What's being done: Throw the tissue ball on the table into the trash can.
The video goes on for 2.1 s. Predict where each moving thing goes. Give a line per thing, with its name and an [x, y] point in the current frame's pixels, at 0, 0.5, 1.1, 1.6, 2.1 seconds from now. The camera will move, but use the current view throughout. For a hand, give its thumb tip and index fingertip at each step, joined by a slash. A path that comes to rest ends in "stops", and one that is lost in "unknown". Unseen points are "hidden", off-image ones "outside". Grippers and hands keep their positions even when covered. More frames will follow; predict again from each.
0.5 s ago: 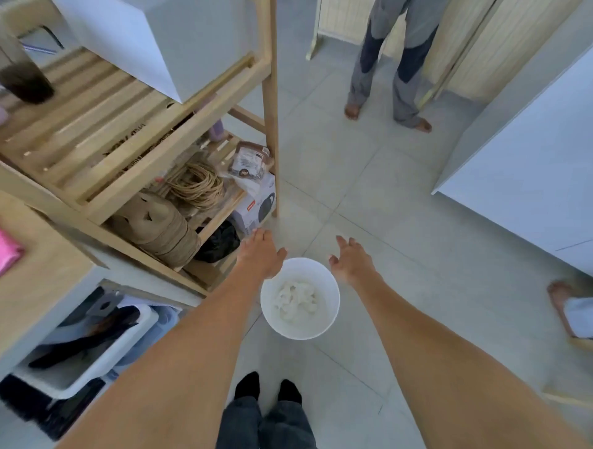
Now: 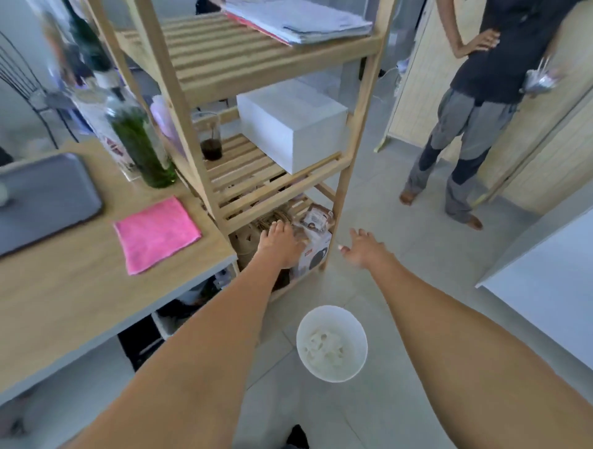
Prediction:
left hand: [303, 241]/[286, 221] [201, 245]/[181, 223] [6, 283]/outside outside outside
right hand: [342, 244]/[352, 228] [243, 228]/[256, 202] [73, 248]/[88, 215] [31, 271]/[44, 242] [37, 275]/[47, 248]

